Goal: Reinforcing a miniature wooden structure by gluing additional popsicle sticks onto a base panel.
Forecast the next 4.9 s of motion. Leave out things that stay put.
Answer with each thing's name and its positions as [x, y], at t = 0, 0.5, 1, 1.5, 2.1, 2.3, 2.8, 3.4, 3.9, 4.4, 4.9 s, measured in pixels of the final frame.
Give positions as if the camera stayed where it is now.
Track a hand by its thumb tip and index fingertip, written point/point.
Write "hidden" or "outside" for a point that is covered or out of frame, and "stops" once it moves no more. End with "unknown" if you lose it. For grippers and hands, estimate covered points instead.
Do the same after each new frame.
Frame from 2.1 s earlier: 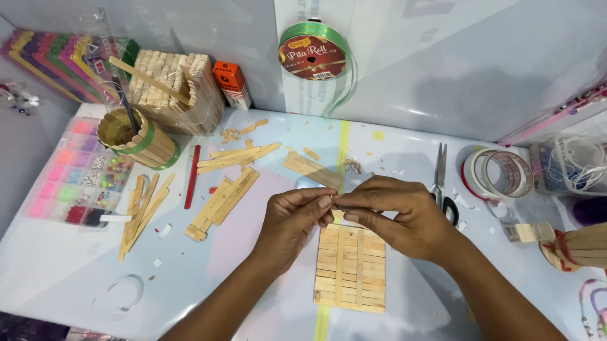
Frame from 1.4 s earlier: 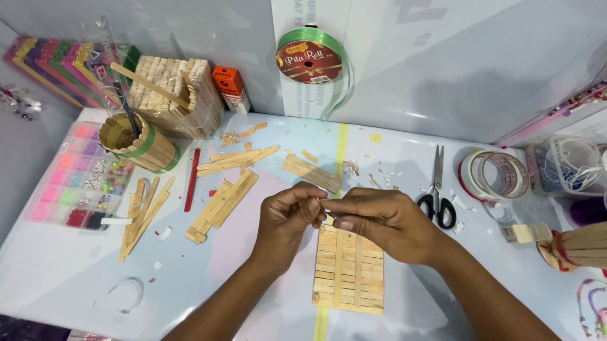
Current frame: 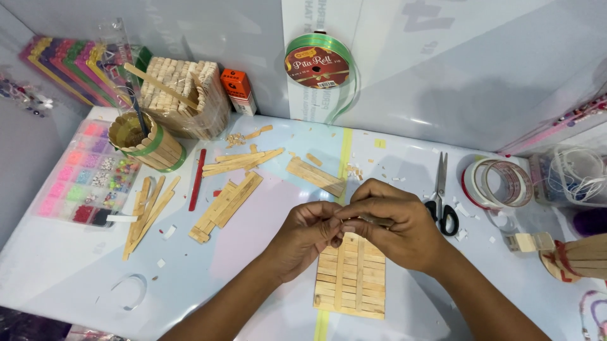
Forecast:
yellow utility knife: [372, 222] [365, 220] [358, 223] [359, 226] [357, 225] [377, 213] [358, 221] stops
small cut popsicle stick piece: [340, 224] [342, 221] [344, 219] [347, 221] [344, 220] [339, 215] [334, 211] stops
left hand: [341, 218]/[349, 218] [344, 219]/[352, 218] [341, 220]/[351, 210] [344, 220]/[352, 217] [341, 221]/[351, 213] [334, 217]/[343, 212] [330, 215]/[336, 211] [330, 214]/[339, 209] stops
right hand: [346, 221]/[336, 212] [349, 217]/[340, 210] [349, 221]/[336, 210] [359, 220]/[340, 211] [352, 223]/[335, 208] [363, 214]/[348, 190] [362, 229]/[345, 207] [361, 228]/[341, 213] [360, 228]/[342, 211] [361, 226]/[343, 211] [363, 224]/[341, 210]

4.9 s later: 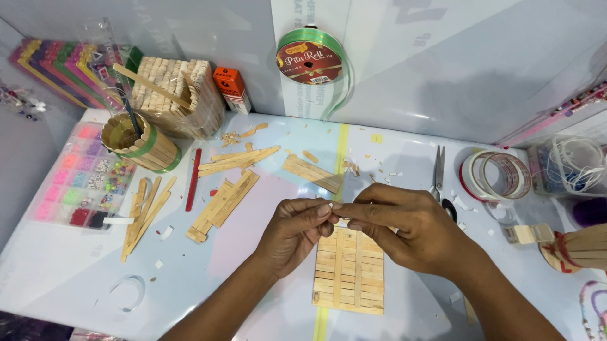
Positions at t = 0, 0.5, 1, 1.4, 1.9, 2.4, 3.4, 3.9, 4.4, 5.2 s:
yellow utility knife: [349, 220] [369, 221] [369, 219] [369, 218] [370, 217] [367, 210] stops

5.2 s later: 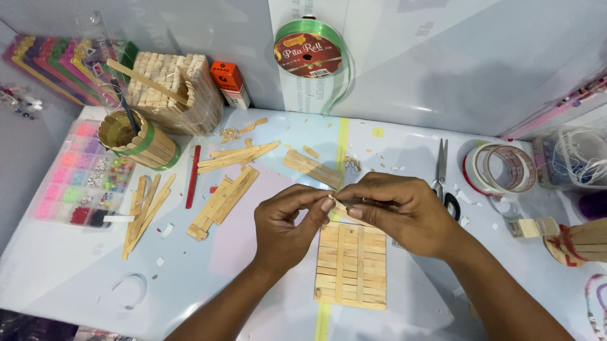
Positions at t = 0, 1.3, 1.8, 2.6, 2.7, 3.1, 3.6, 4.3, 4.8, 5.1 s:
yellow utility knife: [365, 203] [499, 219] [524, 250] stops
small cut popsicle stick piece: [331, 197] [317, 186] [315, 184] stops
left hand: [329, 201]/[333, 191] [313, 190]/[320, 185] [309, 188]/[316, 183] stops
right hand: [350, 209]/[333, 193] [467, 226]/[469, 227] [416, 194]/[411, 192] [413, 167]/[403, 161] [410, 165]/[401, 159] [402, 172]/[398, 169] [373, 174]/[364, 166] [373, 179]/[366, 177] [365, 166]/[357, 164] [363, 163]/[358, 167]

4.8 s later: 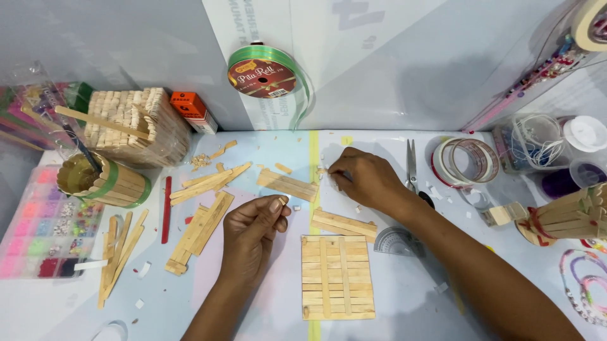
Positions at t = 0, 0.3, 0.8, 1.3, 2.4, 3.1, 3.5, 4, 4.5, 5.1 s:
small cut popsicle stick piece: [283, 201] [283, 201] [287, 208] [297, 214] [307, 216] [310, 219] [307, 217] [309, 221] [313, 222] [302, 212]
tiny wood chip: hidden hidden hidden [328, 186] [318, 214] [319, 218] [317, 214] [310, 221] [314, 222] hidden
left hand: [278, 206]/[284, 199] [279, 206]/[285, 198] [284, 213]/[291, 206] [293, 217]/[302, 210] [304, 221]/[313, 212] [307, 222]/[314, 214] [305, 220]/[313, 213] [306, 221]/[316, 218] [311, 223]/[318, 215] [298, 214]/[310, 208]
right hand: [337, 176]/[329, 174] [334, 173]/[331, 177] [335, 180]/[340, 181] [329, 188]/[331, 187] [325, 214]/[317, 206] [325, 217]/[316, 212] [321, 219]/[310, 209] [313, 226]/[304, 216] [317, 224]/[310, 218] [351, 187]/[342, 178]

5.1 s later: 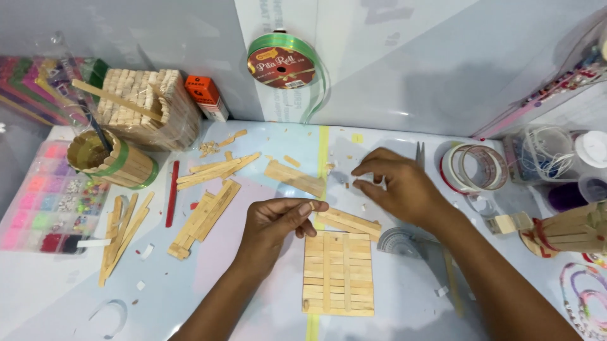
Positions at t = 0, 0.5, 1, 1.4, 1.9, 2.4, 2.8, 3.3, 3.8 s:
small cut popsicle stick piece: [312, 206] [296, 193] [291, 189] [290, 191] [293, 191] [300, 194] [298, 194] [297, 194] [306, 207]
tiny wood chip with white backing: hidden hidden hidden hidden [328, 160] [316, 182] [313, 181] [310, 185] [307, 203]
left hand: [308, 207]/[319, 202] [292, 194]/[302, 191] [286, 191]/[297, 188] [287, 191]/[298, 188] [289, 191]/[299, 188] [296, 194]/[306, 192] [294, 195]/[305, 192] [291, 195]/[303, 191] [302, 207]/[312, 202]
right hand: [362, 184]/[354, 175] [353, 170]/[347, 166] [335, 154]/[327, 153] [333, 161]/[322, 164] [334, 162]/[328, 157] [320, 181]/[314, 178] [315, 185]/[310, 176] [312, 190]/[306, 183] [316, 210]/[305, 203]

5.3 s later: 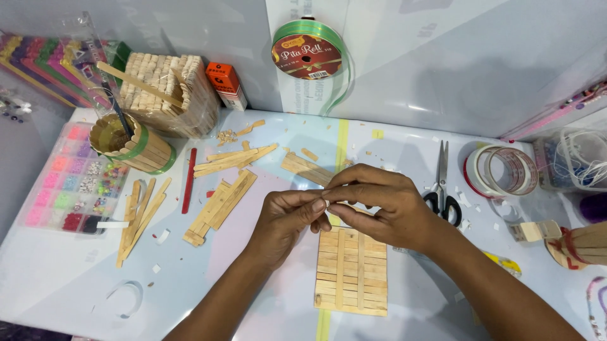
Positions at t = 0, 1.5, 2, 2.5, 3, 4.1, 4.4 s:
left hand: [322, 203]/[333, 196] [331, 211]/[335, 207] [333, 207]/[334, 192] [324, 205]/[333, 203] [332, 202]/[333, 189] [318, 196]/[323, 202] [318, 198]/[326, 204]
right hand: [331, 205]/[321, 199] [334, 215]/[328, 207] [335, 203]/[334, 205] [335, 204]/[330, 209] [335, 202]/[333, 203] [329, 207]/[321, 197] [331, 205]/[321, 205]

